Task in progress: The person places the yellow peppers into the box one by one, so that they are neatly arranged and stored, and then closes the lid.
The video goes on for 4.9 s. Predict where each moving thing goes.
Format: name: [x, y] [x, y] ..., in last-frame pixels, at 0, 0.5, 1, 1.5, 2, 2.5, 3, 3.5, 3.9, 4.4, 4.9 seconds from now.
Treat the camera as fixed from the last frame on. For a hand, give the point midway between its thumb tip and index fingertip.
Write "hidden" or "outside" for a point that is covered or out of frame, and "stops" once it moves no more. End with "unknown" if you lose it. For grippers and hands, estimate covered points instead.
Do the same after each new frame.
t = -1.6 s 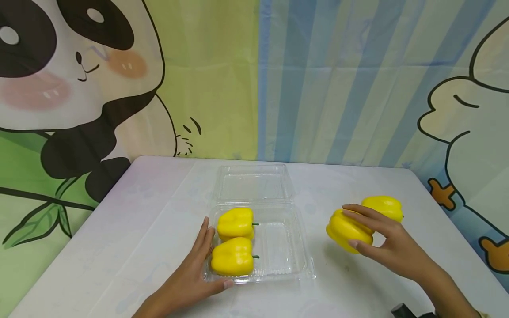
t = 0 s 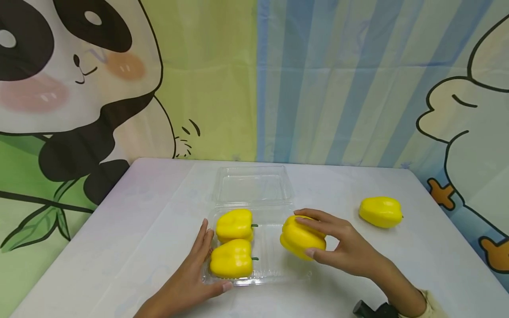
yellow bell pepper: [302, 237] [290, 241] [281, 249] [278, 253] [278, 256] stops
right hand: [300, 236] [286, 240] [275, 248] [272, 252] [272, 257] [269, 263] [268, 264] [271, 260] [281, 248] [300, 240] [316, 232]

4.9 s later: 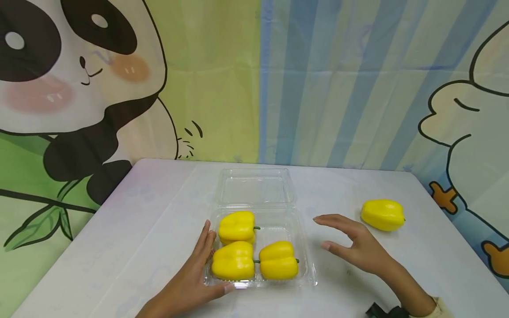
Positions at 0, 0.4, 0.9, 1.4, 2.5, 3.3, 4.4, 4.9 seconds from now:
yellow bell pepper: [383, 215] [383, 215] [383, 215] [383, 215] [381, 215] [377, 216] [355, 210] [341, 212]
right hand: [318, 234] [338, 222] [364, 209] [385, 201] [388, 209] [384, 211] [361, 208] [348, 210]

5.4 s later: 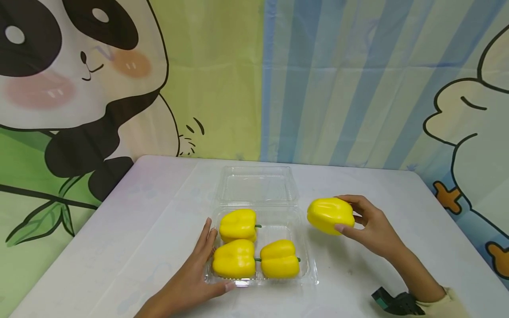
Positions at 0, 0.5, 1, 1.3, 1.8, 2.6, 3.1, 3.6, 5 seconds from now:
yellow bell pepper: [330, 216] [316, 212] [298, 214] [289, 217] [284, 221] [280, 224] stops
right hand: [336, 213] [319, 209] [300, 213] [291, 214] [283, 219] [277, 221] [276, 221] [278, 217] [279, 224]

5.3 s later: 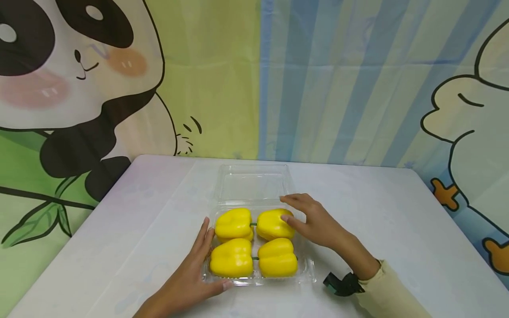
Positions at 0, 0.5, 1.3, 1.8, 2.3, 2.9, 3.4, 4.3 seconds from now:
clear plastic clamshell box: [257, 223] [257, 223] [257, 222] [257, 222] [257, 217] [256, 213] [257, 219] [256, 235]
right hand: [279, 210] [296, 189] [292, 181] [291, 180] [294, 171] [300, 166] [306, 172] [311, 195]

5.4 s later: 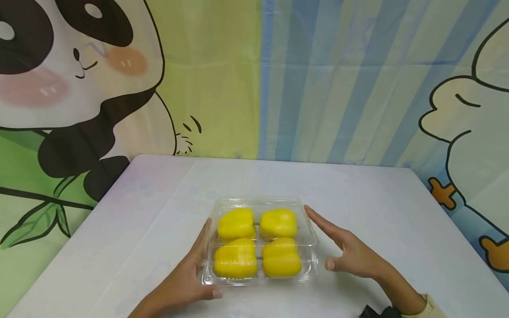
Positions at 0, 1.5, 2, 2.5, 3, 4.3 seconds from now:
left hand: [214, 253] [204, 266] [208, 278] [211, 287] stops
right hand: [315, 234] [309, 250] [309, 253] stops

